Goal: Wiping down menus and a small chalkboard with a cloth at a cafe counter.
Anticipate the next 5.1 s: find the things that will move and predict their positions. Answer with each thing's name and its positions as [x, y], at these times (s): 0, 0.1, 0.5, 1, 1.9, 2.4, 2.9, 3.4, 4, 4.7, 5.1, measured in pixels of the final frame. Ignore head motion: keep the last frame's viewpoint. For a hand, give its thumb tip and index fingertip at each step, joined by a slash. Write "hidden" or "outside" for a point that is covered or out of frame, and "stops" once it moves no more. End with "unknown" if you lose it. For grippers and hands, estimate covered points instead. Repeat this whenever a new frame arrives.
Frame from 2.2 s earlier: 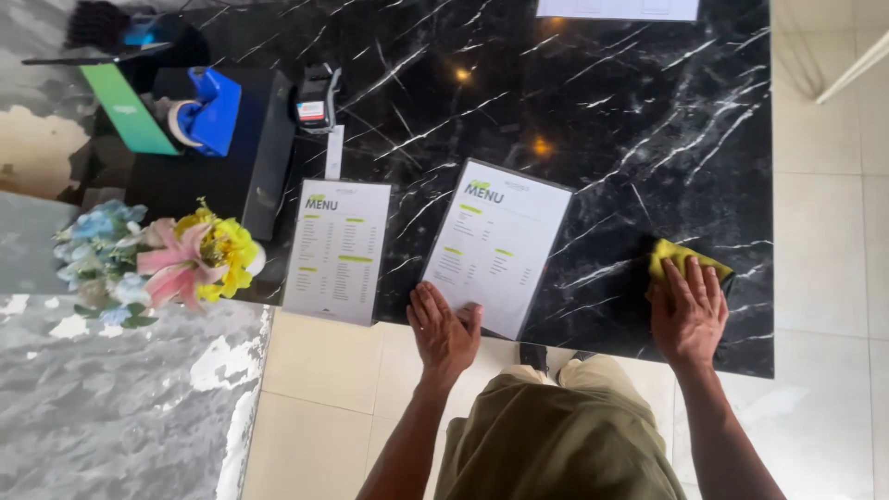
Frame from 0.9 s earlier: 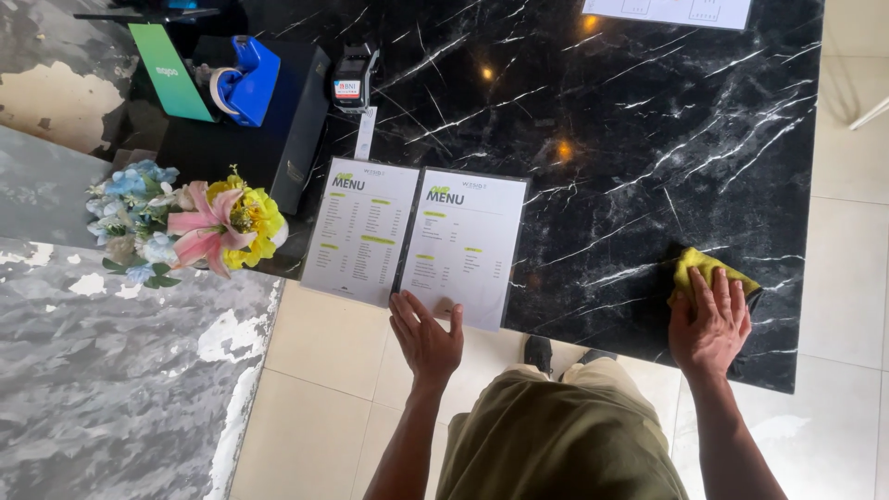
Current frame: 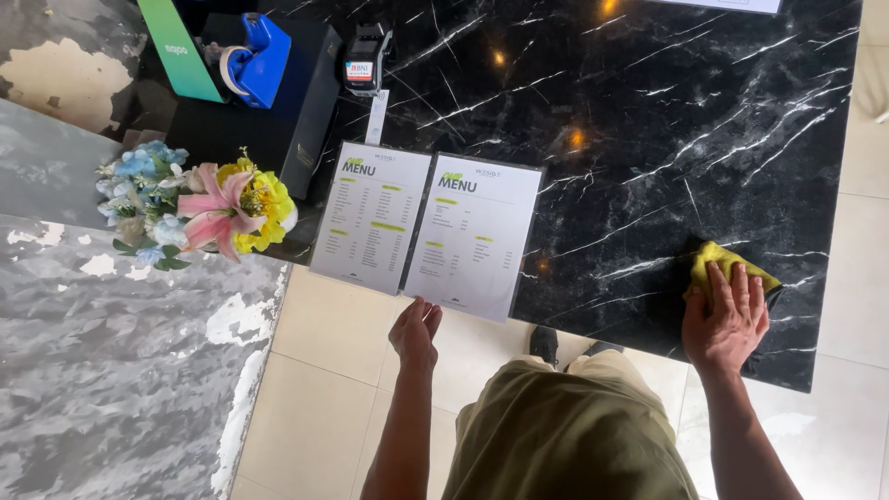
yellow cleaning cloth: [731, 276] [730, 275] [732, 272] [721, 261] [745, 246] [747, 239] [766, 252] [667, 244] [682, 180] [646, 188] [768, 147]
laminated 'Our Menu' sheet with short lists: [472, 236] [472, 236] [472, 236] [445, 227] stops
laminated 'New Menu' sheet with food photos: [722, 4] [722, 4] [722, 4] [722, 4] [722, 4] outside [693, 215] [671, 212] [686, 174] [677, 155] [665, 142]
left hand: [421, 299]/[426, 303] [420, 299]/[425, 304] [420, 299]/[426, 303] [460, 307]/[468, 319] [710, 77]/[693, 32] [743, 85]/[719, 43] [651, 331]/[664, 292] [593, 276]/[590, 242] [608, 241]/[608, 189] [613, 235]/[605, 188] [619, 224]/[612, 176]
right hand: [696, 292]/[714, 263] [697, 290]/[714, 262] [697, 287]/[715, 260] [683, 278]/[701, 249] [695, 264]/[734, 228] [701, 258]/[735, 223] [771, 270]/[773, 248] [673, 255]/[672, 238] [656, 206]/[665, 176] [615, 217]/[625, 185] [721, 168]/[747, 136]

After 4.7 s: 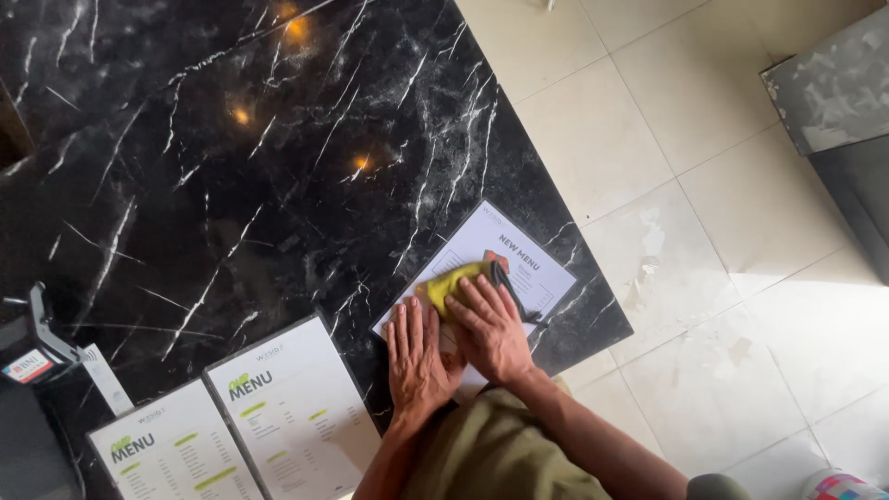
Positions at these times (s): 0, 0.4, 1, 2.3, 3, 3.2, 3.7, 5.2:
yellow cleaning cloth: [467, 289] [539, 208] [534, 321] [457, 256] [455, 262] [452, 261] [464, 257] [489, 302]
laminated 'New Menu' sheet with food photos: [475, 299] [462, 297] [437, 253] [456, 278] [442, 269] [441, 269] [444, 270] [462, 307]
left hand: [463, 348]/[431, 307] [462, 339]/[431, 298] [436, 295]/[388, 269] [453, 294]/[418, 258] [449, 286]/[411, 251] [449, 285]/[410, 251] [454, 285]/[414, 250] [447, 334]/[408, 298]
right hand: [455, 328]/[447, 296] [515, 237]/[519, 206] [525, 350]/[518, 328] [460, 259]/[459, 249] [460, 266]/[456, 258] [460, 266]/[454, 258] [466, 273]/[462, 265] [489, 339]/[484, 318]

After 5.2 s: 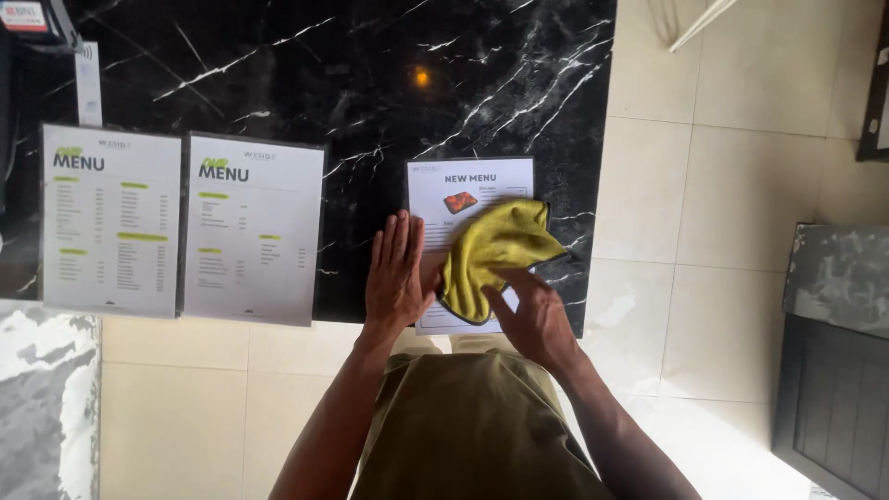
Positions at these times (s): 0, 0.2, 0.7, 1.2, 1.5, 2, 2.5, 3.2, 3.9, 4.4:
yellow cleaning cloth: [497, 253] [497, 245] [517, 295] [509, 263] [495, 315] [489, 323] [488, 324] [480, 319] [585, 336] [597, 296]
laminated 'New Menu' sheet with food photos: [471, 246] [474, 257] [477, 271] [450, 255] [434, 296] [424, 294] [420, 293] [404, 281] [405, 267] [466, 320]
left hand: [443, 271]/[421, 220] [448, 278]/[424, 228] [449, 285]/[429, 243] [437, 334]/[415, 289] [416, 382]/[399, 340] [416, 364]/[391, 317] [408, 360]/[382, 316] [401, 351]/[375, 313] [406, 332]/[377, 290] [534, 303]/[522, 251]
right hand: [483, 287]/[486, 267] [463, 250]/[499, 206] [490, 317]/[500, 276] [476, 275]/[498, 234] [464, 337]/[483, 293] [457, 337]/[473, 296] [454, 338]/[470, 297] [448, 329]/[464, 292] [569, 336]/[604, 309] [557, 284]/[602, 258]

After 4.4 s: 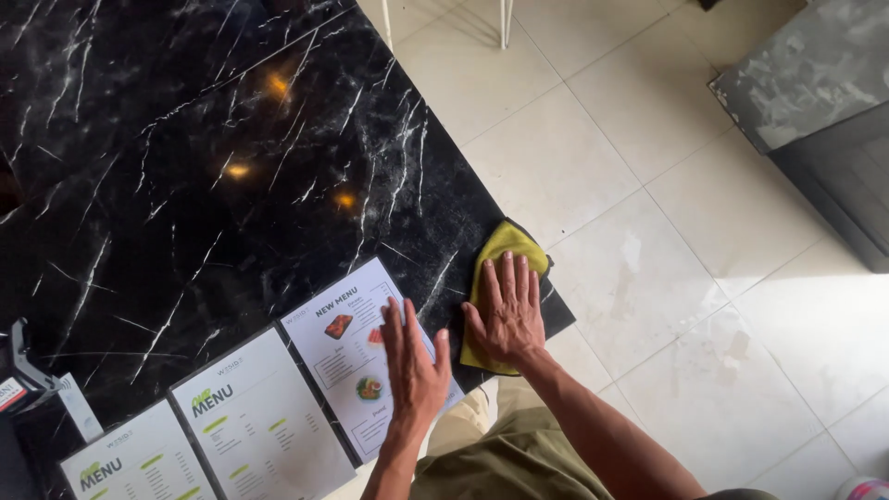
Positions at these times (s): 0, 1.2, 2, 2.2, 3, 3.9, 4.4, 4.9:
yellow cleaning cloth: [504, 292] [504, 225] [389, 93] [350, 60] [129, 152] [95, 104] [186, 164] [384, 142]
left hand: [445, 333]/[406, 301] [545, 255]/[493, 264] [492, 259]/[507, 273] [463, 205]/[469, 213] [279, 200]/[250, 243] [290, 220]/[267, 260] [271, 219]/[251, 259] [468, 247]/[464, 280]
right hand: [465, 303]/[489, 260] [505, 264]/[467, 237] [383, 119]/[354, 101] [337, 83]/[313, 66] [118, 179]/[98, 170] [104, 131]/[70, 120] [199, 191]/[162, 185] [403, 149]/[375, 170]

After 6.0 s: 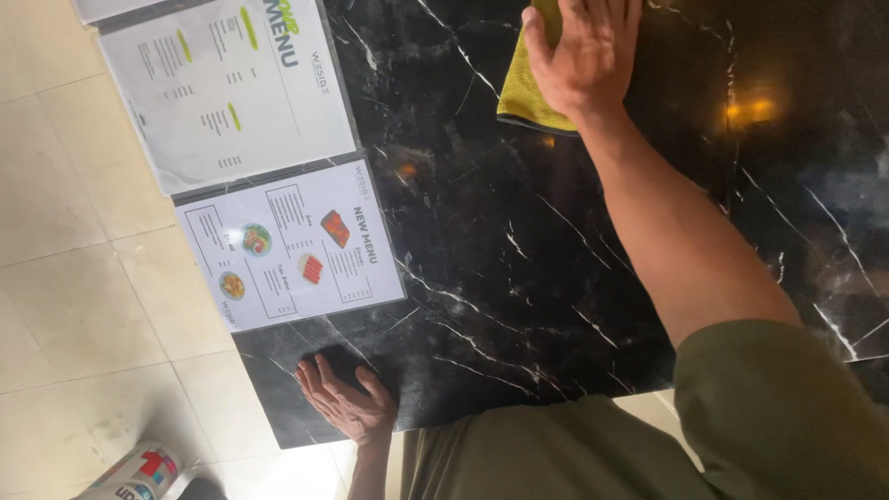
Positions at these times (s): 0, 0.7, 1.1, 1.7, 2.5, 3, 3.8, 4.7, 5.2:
yellow cleaning cloth: hidden [741, 319] [709, 339] [840, 160] outside outside [408, 392] [660, 292] [800, 26]
left hand: [358, 370]/[318, 359] [369, 384]/[331, 381] [432, 365]/[405, 348] [641, 156]/[577, 103] [639, 131]/[589, 74] [650, 103]/[589, 50] [434, 483]/outside [499, 353]/[462, 319] [545, 263]/[482, 232]

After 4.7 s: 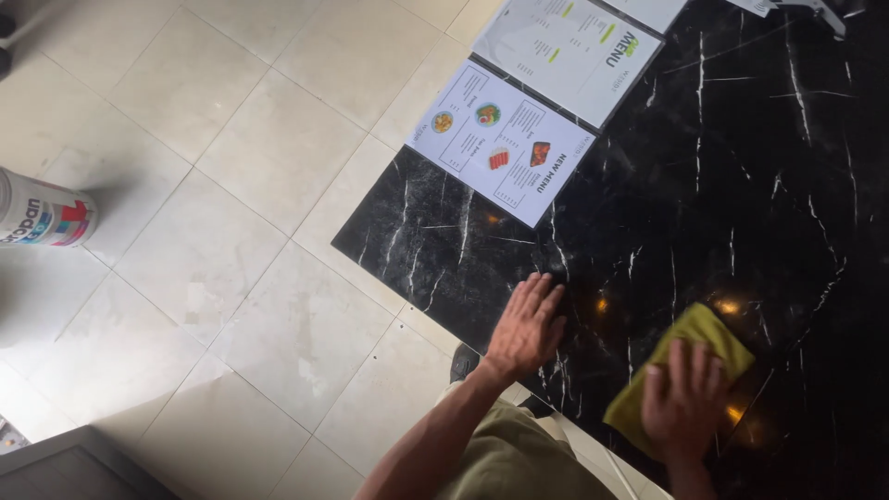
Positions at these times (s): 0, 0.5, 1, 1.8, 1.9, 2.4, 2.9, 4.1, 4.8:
yellow cleaning cloth: [679, 379] [827, 334] [663, 190] [817, 172] [763, 145] [629, 183] [618, 378] [650, 419] [638, 439]
left hand: [564, 319]/[559, 283] [631, 306]/[624, 255] [626, 304]/[622, 250] [633, 296]/[629, 243] [632, 297]/[628, 244] [642, 307]/[620, 251] [571, 470]/[592, 415] [668, 441]/[683, 389] [669, 452]/[690, 406]
right hand: [650, 366]/[673, 339] [812, 310]/[845, 299] [636, 191]/[651, 154] [799, 143]/[835, 134] [737, 126]/[769, 109] [598, 182]/[611, 148] [585, 389]/[601, 360] outside outside

